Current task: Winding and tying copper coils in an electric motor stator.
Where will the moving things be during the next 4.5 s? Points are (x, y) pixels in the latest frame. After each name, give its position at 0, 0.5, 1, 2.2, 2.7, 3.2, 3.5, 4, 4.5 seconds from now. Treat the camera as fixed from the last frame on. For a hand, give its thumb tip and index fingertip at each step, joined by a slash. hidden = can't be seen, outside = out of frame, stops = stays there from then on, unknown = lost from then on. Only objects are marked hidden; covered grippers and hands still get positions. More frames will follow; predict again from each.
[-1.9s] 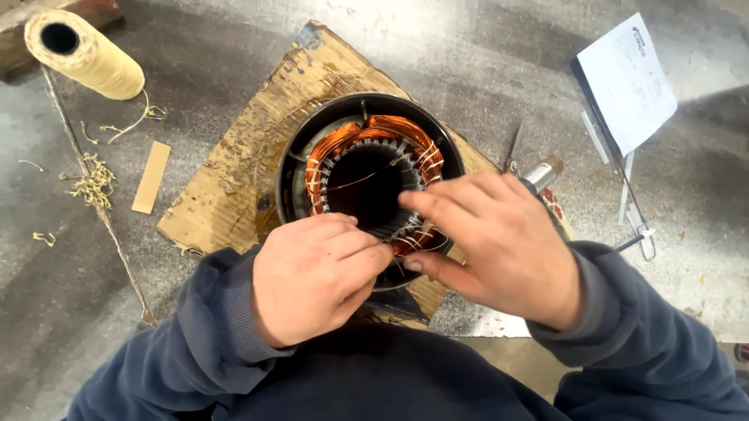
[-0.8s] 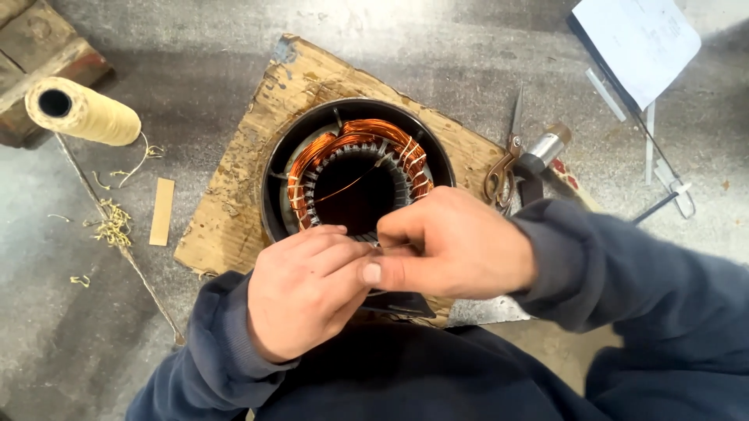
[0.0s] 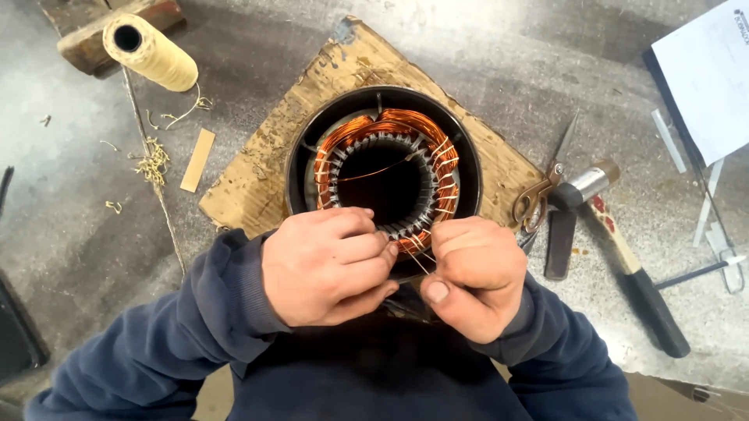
motor stator with copper coils in black housing: (383, 182) (380, 188) (378, 199) (370, 204) (370, 206) (376, 204) (375, 206) (362, 189) (362, 180)
length of cream lacing string: (420, 260) (425, 259) (423, 255) (421, 256) (421, 266) (421, 276) (421, 280) (405, 269) (399, 256)
left hand: (385, 280)/(394, 255) (418, 275)/(403, 257) (417, 300)/(406, 285) (423, 307)/(403, 284) (426, 317)/(416, 287) (393, 274)/(383, 261) (390, 276)/(384, 263) (373, 283)/(383, 264) (368, 271)/(383, 244)
right hand: (427, 283)/(449, 292) (440, 297)/(451, 294) (427, 276)/(431, 283) (446, 296)/(440, 283) (452, 307)/(448, 293) (462, 312)/(453, 300) (461, 317)/(450, 299) (427, 321)/(450, 309) (420, 257)/(410, 232)

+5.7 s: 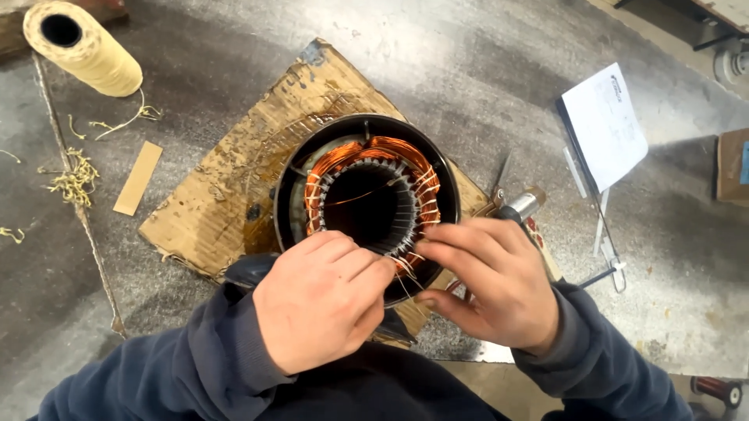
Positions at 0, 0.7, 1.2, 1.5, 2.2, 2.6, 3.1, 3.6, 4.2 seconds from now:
motor stator with copper coils in black housing: (365, 208) (372, 210) (370, 208) (367, 204) (384, 216) (384, 219) (374, 211) (393, 222) (375, 212)
length of cream lacing string: (408, 277) (431, 285) (394, 258) hidden hidden hidden hidden hidden hidden
left hand: (379, 296)/(392, 269) (379, 301)/(396, 269) (381, 295)/(397, 267) (383, 299)/(394, 265) (377, 310)/(385, 284) (371, 297)/(393, 279) (374, 282)/(378, 265) (424, 281)/(404, 280) (426, 266)/(401, 269)
right hand: (423, 287)/(427, 248) (463, 327)/(473, 305) (405, 259)/(413, 256) (366, 239)/(369, 249) (390, 242)/(391, 272) (438, 243)/(424, 275) (416, 252)/(409, 258) (414, 256)/(423, 263) (402, 254)/(373, 200)

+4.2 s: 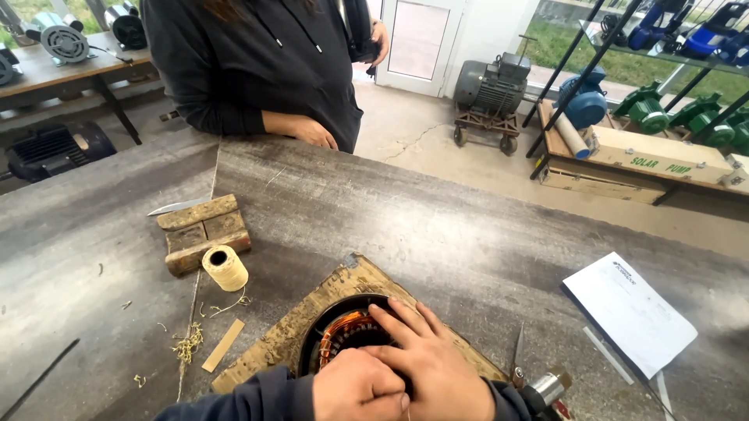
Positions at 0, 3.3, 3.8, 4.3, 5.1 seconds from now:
motor stator with copper coils in black housing: (365, 357) (372, 334) (378, 339) (368, 346) (374, 345)
left hand: (399, 404)/(383, 409) (334, 361)/(347, 360) (328, 359)/(342, 341) (340, 392)/(362, 391) (355, 384)/(363, 386)

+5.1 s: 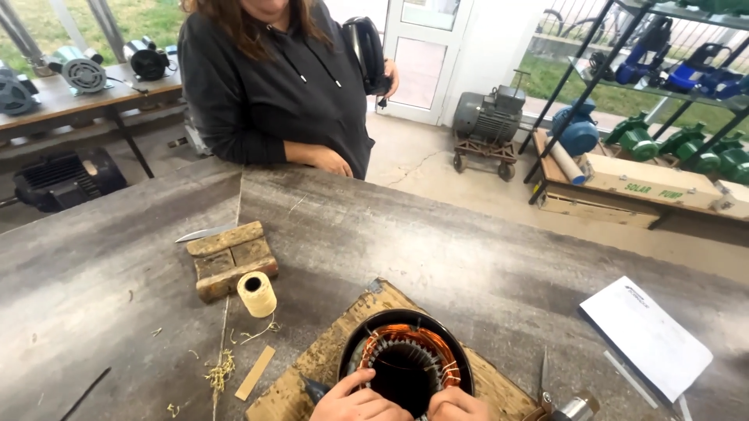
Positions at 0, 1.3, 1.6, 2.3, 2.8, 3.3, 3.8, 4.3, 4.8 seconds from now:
left hand: (392, 413)/(400, 415) (388, 411)/(404, 411) (388, 413)/(407, 412) (387, 420)/(404, 418) outside outside outside/(417, 420) outside outside
right hand: (434, 416)/outside outside/(433, 420) outside/(432, 416) outside/(434, 411) outside/(431, 410) outside/(434, 420) (444, 410)/(454, 400) (444, 420)/(441, 418) outside/(441, 414)

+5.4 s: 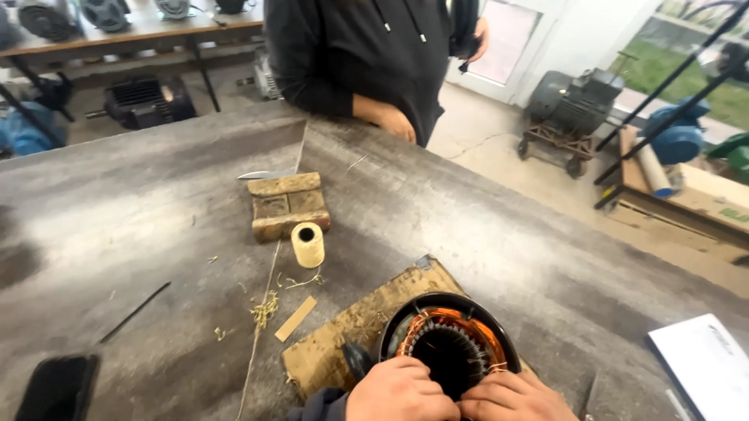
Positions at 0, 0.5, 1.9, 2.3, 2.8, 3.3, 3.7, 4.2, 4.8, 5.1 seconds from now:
length of cream lacing string: hidden hidden outside (472, 420) outside (466, 408) (464, 407) outside outside outside
left hand: (438, 420)/(446, 417) outside/(447, 416) outside (443, 420)/(452, 412) outside outside/(449, 419) outside/(453, 418) outside outside outside
right hand: outside/(467, 407) (469, 413)/(471, 401) outside/(464, 403) outside outside outside (470, 414)/outside outside outside outside

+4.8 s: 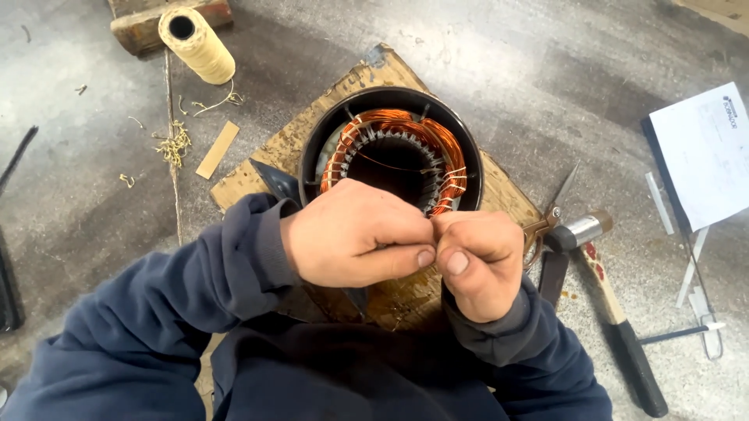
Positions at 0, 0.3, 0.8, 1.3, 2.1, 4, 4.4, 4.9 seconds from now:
length of cream lacing string: (433, 240) (428, 239) (433, 235) (414, 269) hidden hidden hidden hidden
left hand: (427, 263)/(419, 258) (420, 268)/(399, 261) (416, 239)/(401, 237) (427, 250)/(398, 255) (415, 256)/(402, 250) (412, 238)/(417, 240) (408, 248)/(402, 238) (410, 236)/(411, 242)
right hand: (450, 257)/(449, 272) (442, 261)/(446, 270) (432, 190)/(426, 164) (402, 233)/(399, 208) (421, 218)/(414, 195) (423, 249)/(413, 239) (419, 231)/(416, 223) (427, 231)/(427, 221)

